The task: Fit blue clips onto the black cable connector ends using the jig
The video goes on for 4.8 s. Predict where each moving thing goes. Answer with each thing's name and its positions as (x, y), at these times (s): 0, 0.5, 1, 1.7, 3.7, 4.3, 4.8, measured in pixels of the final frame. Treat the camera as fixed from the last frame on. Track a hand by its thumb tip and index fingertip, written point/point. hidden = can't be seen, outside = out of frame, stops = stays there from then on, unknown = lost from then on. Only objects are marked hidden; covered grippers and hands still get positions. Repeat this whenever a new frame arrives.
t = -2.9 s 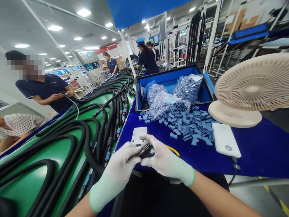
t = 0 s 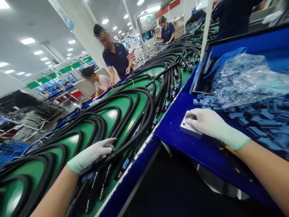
black corrugated hose with connector: hidden (107, 122) (129, 98) (146, 119) (150, 111) (148, 121) (151, 101)
yellow and black pliers: (230, 156) (230, 156) (230, 156) (235, 138) (280, 152) stops
left hand: (114, 148)/(117, 140) (109, 132)/(108, 130) (137, 113)/(134, 108) (192, 132)/(187, 125) unknown
right hand: (189, 119)/(187, 120) (186, 120)/(184, 119) (166, 167)/(157, 146) (242, 152)/(240, 151) (225, 159)/(222, 137) (224, 165)/(218, 126) (215, 158)/(214, 144)

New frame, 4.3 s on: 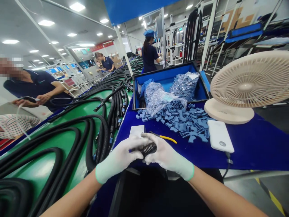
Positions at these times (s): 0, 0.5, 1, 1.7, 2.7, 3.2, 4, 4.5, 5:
black corrugated hose with connector: (90, 158) (89, 137) (91, 92) (101, 93) (104, 154) (100, 148) (99, 130) (97, 132) (97, 132)
black corrugated hose with connector: hidden hidden hidden hidden hidden hidden hidden (64, 187) (15, 184)
left hand: (142, 154)/(148, 140) (123, 143)/(128, 144) (124, 115)/(123, 113) (127, 118)/(127, 116) (63, 214)/(57, 201) (99, 179)/(89, 161) (107, 144)/(101, 143) outside/(50, 216) outside/(28, 211)
right hand: (148, 163)/(140, 137) (142, 161)/(141, 151) (173, 130)/(171, 127) (135, 131)/(136, 134) (132, 135)/(131, 135) (132, 135)/(130, 135) (131, 135)/(130, 135) (131, 135)/(130, 135) (111, 186)/(106, 173)

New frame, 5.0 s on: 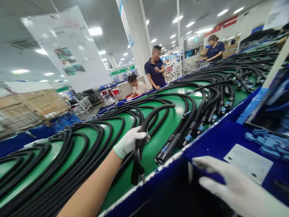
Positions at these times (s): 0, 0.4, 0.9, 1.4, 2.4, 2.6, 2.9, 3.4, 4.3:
black corrugated hose with connector: (149, 118) (174, 115) (175, 126) (196, 149) (219, 139) (214, 138) (218, 140) (223, 139) (235, 144)
yellow and black pliers: outside outside outside outside outside (269, 197) (274, 203) (265, 193) outside
left hand: (146, 137)/(147, 135) (170, 141)/(167, 127) (181, 164)/(194, 164) (212, 186)/(216, 191) (250, 168)/(239, 161) (247, 170)/(239, 161) (265, 171)/(258, 155) (266, 166)/(260, 157) (286, 200)/outside
right hand: (200, 178)/(193, 160) (196, 197)/(187, 170) (234, 212)/(224, 189) outside/(278, 216) outside/(253, 182) outside/(251, 196) (278, 215)/(262, 202) (255, 196)/(256, 197) outside/(285, 184)

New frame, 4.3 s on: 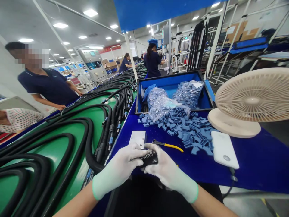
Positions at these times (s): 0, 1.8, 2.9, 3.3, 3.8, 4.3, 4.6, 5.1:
black corrugated hose with connector: (90, 157) (99, 93) (84, 121) (99, 126) (99, 126) (99, 126) hidden hidden
black corrugated hose with connector: hidden hidden (64, 151) (68, 186) (20, 141) (80, 160) (80, 159) (81, 154)
yellow and black pliers: (166, 146) (166, 146) (166, 146) (166, 146) (166, 146) (166, 146) (157, 151) (152, 156)
small blue plastic clip: hidden (135, 134) (88, 151) (84, 168) (84, 168) hidden hidden hidden
left hand: (143, 159)/(152, 157) (130, 122)/(129, 121) (96, 134)/(97, 139) outside/(52, 215) (21, 157)/(34, 148) (115, 184)/(123, 179) (123, 158)/(126, 151) (127, 157)/(131, 150)
right hand: (148, 171)/(144, 148) (137, 138)/(139, 140) (127, 141)/(128, 142) (130, 141)/(129, 141) outside/(77, 195) (139, 184)/(142, 178) (163, 157)/(163, 159) unknown

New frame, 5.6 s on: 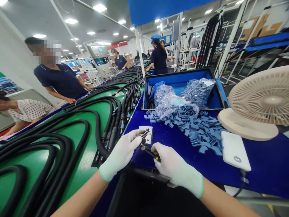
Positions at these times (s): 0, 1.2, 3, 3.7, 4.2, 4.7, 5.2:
black corrugated hose with connector: (99, 142) (107, 143) (117, 84) (123, 89) (111, 114) stops
black corrugated hose with connector: hidden hidden hidden hidden (87, 134) (59, 147) (95, 134)
yellow and black pliers: (154, 154) (174, 146) stops
small blue plastic clip: hidden hidden (168, 123) (136, 128) (90, 155) stops
left hand: (144, 138)/(147, 131) (155, 158)/(163, 157) (138, 114)/(137, 111) (139, 116)/(137, 112) (90, 144)/(89, 147) (46, 181)/(56, 168) (113, 163)/(119, 157)
right hand: (158, 159)/(152, 154) (161, 165)/(158, 149) (171, 125)/(167, 123) (135, 133)/(140, 133) (138, 132)/(137, 133) (119, 166)/(115, 158) (135, 188)/(131, 180)

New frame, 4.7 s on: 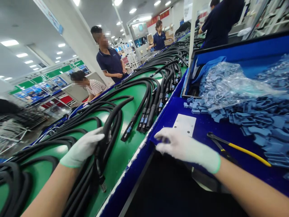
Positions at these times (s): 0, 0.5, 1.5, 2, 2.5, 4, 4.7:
black corrugated hose with connector: (113, 115) (140, 110) (139, 113) (143, 113) (141, 113) (145, 89) (161, 63)
yellow and black pliers: (233, 151) (233, 151) (216, 145) (211, 145) (211, 143) (274, 163) (274, 163)
left hand: (107, 137)/(111, 129) (153, 142)/(159, 138) (186, 132)/(186, 127) (198, 125)/(199, 121) (195, 119)/(194, 114) (170, 113)/(168, 111) (187, 99)/(183, 98)
right hand: (159, 147)/(154, 138) (175, 174)/(171, 165) (209, 158)/(191, 148) (207, 155)/(200, 147) (219, 152)/(210, 147) (229, 123)/(232, 120) (202, 120)/(198, 116)

